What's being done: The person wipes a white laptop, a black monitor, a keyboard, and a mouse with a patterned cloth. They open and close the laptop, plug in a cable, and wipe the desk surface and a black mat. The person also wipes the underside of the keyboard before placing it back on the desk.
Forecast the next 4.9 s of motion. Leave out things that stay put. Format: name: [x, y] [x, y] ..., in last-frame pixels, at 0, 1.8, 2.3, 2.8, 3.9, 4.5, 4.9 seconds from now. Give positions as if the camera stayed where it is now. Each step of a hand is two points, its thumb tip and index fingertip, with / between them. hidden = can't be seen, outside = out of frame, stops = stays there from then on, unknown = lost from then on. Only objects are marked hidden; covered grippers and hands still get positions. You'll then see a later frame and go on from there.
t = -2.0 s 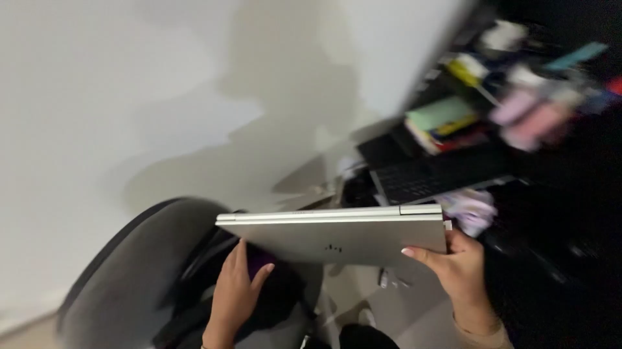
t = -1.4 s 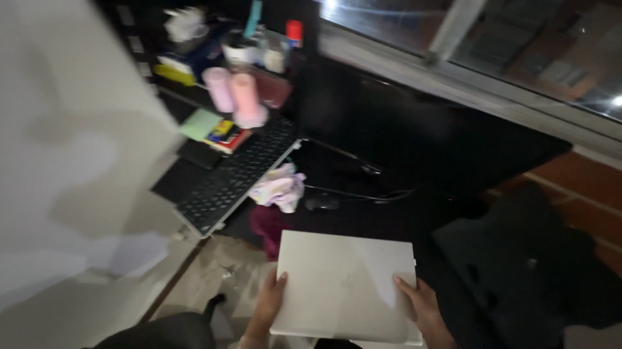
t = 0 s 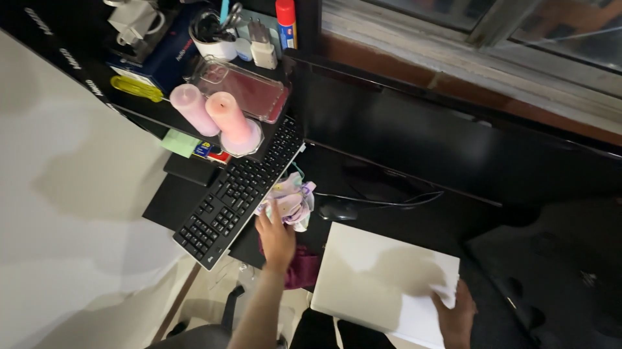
silver-white laptop: [385, 284] [379, 273] [378, 273] [378, 275] [392, 272] [389, 280] [391, 277]
white and purple patterned cloth: [290, 202] [435, 290] [420, 297] [426, 302] [361, 312] [402, 319] [361, 324]
left hand: [290, 224]/[271, 199] [324, 288]/[316, 267] [317, 288]/[318, 269] [315, 289]/[313, 271] [353, 295]/[340, 296] [351, 305]/[339, 294] [349, 306]/[340, 293]
right hand: [433, 293]/[456, 276] [400, 277]/[422, 267] [417, 260]/[418, 245] [423, 305]/[423, 283] [340, 293]/[324, 293] [403, 313]/[374, 316] [340, 314]/[319, 316]

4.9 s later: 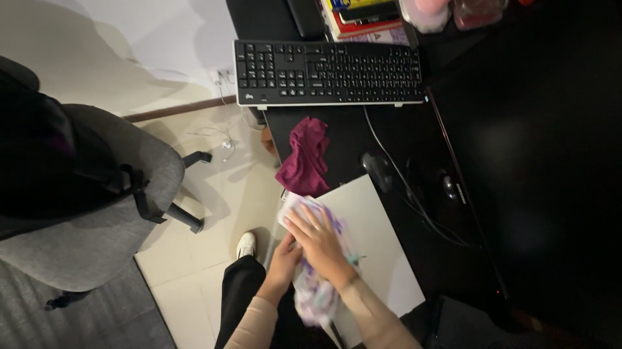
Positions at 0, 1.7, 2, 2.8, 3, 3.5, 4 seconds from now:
white and purple patterned cloth: [318, 262] [378, 341] [360, 296] [366, 326] [363, 326] [356, 317] [360, 327]
left hand: [304, 244]/[304, 229] [295, 240]/[301, 232] [298, 243]/[302, 239] [294, 250]/[306, 247] [299, 258]/[306, 250] [298, 258]/[308, 250] [304, 267]/[312, 261]
right hand: [302, 239]/[286, 224] [386, 319]/[384, 302] [330, 280]/[319, 261] [321, 329]/[332, 309] [329, 321]/[333, 304] [323, 319]/[331, 299] [332, 322]/[335, 304]

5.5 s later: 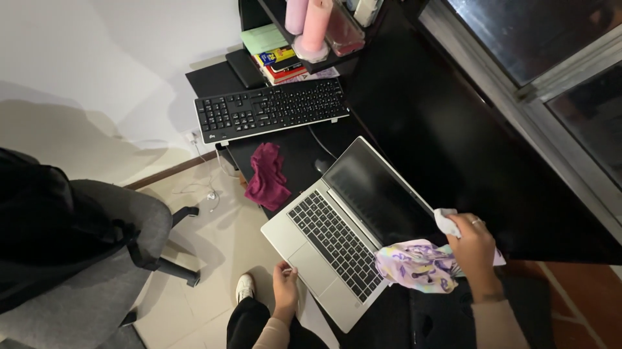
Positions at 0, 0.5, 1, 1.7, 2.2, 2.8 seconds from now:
silver-white laptop: [352, 231] [351, 227] [359, 227] [347, 217] [353, 221] [352, 216]
white and purple patterned cloth: [423, 262] [374, 246] [330, 225] [351, 231] [363, 230] [374, 192]
left hand: [294, 267]/[289, 260] [279, 243]/[268, 232] [275, 240]/[279, 237] [298, 230]/[282, 206] [319, 249]/[289, 206] [317, 244]/[288, 205]
right hand: [451, 231]/[449, 216] [366, 222]/[362, 209] [296, 213]/[291, 200] [312, 222]/[307, 200] [331, 198]/[321, 180] [377, 160]/[367, 141]

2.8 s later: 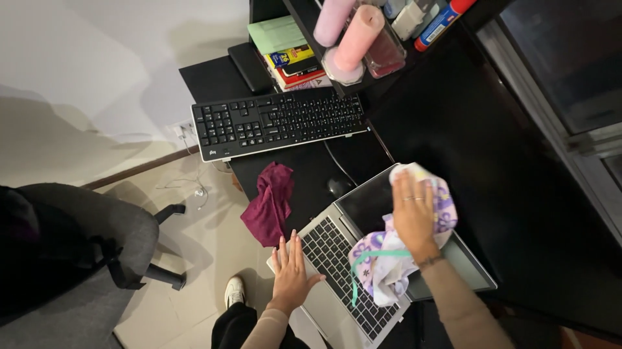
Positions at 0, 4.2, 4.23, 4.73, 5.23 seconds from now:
silver-white laptop: [367, 252] [386, 262] [385, 263] [371, 249] [372, 255]
white and purple patterned cloth: [400, 238] [349, 225] [343, 227] [326, 264] [305, 209]
left hand: [326, 277]/[298, 238] [379, 168]/[374, 179] [378, 168]/[373, 179] [372, 164]/[367, 174] [372, 163]/[364, 174]
right hand: [405, 199]/[396, 177] [340, 202]/[356, 205] [329, 199]/[339, 200] [355, 267]/[357, 269] [312, 217]/[321, 213]

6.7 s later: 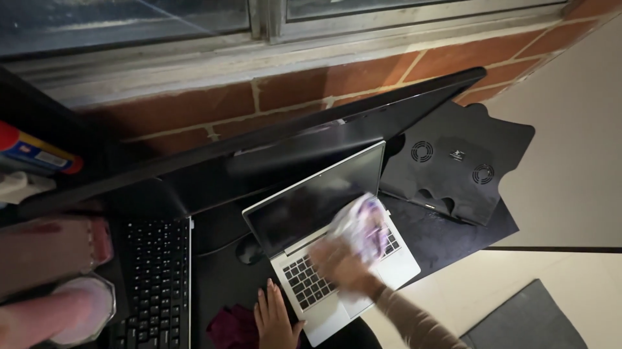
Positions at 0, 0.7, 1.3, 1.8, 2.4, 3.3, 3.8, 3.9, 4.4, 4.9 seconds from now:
white and purple patterned cloth: [360, 231] [368, 240] [357, 245] [358, 242] [305, 249] [287, 224] [279, 224] [280, 225] [282, 224] [349, 186]
left hand: [309, 318]/[275, 287] [278, 318]/[263, 294] [268, 299]/[257, 280] [271, 251]/[258, 230] [249, 220]/[257, 215] [250, 209]/[265, 211] [251, 210]/[264, 207] [250, 210]/[263, 208] [246, 211]/[262, 213] [249, 213]/[259, 207]
right hand: [331, 237]/[325, 240] [309, 248]/[302, 241] [282, 248]/[291, 245] [290, 246]/[298, 242] [275, 224]/[272, 219] [272, 233]/[270, 214] [270, 233]/[268, 213] [268, 234]/[265, 215] [273, 219]/[274, 219] [353, 178]/[372, 166]

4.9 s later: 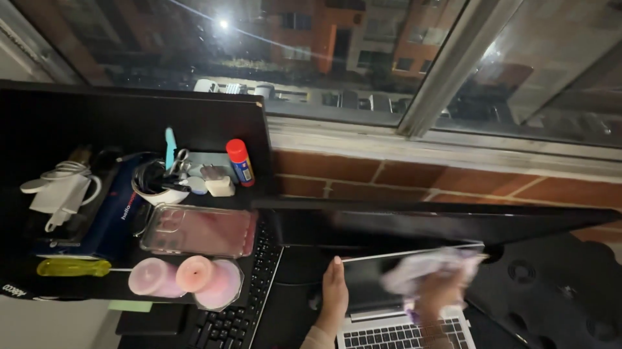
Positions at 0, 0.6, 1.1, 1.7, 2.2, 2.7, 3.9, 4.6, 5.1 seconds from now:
silver-white laptop: [400, 312] [405, 316] [403, 323] [402, 323] [408, 326] [403, 319] [392, 320] [411, 316] [411, 313]
white and purple patterned cloth: [432, 273] [382, 315] [417, 292] [382, 313] [346, 343] [384, 294] outside [433, 346] [419, 333]
left hand: [336, 260]/[342, 258] [330, 262]/[341, 267] [334, 259]/[336, 256] [331, 258]/[332, 255] [332, 262]/[341, 259] outside [328, 293]/[327, 293] [421, 271]/[414, 250] [418, 276]/[422, 248]
right hand: [440, 267]/[463, 263] [365, 330]/[360, 304] [412, 293]/[450, 303] [406, 300]/[421, 299] [352, 327]/[371, 306] [388, 300]/[383, 282] [429, 323]/[442, 310] [416, 310]/[448, 298] [424, 297]/[455, 292]

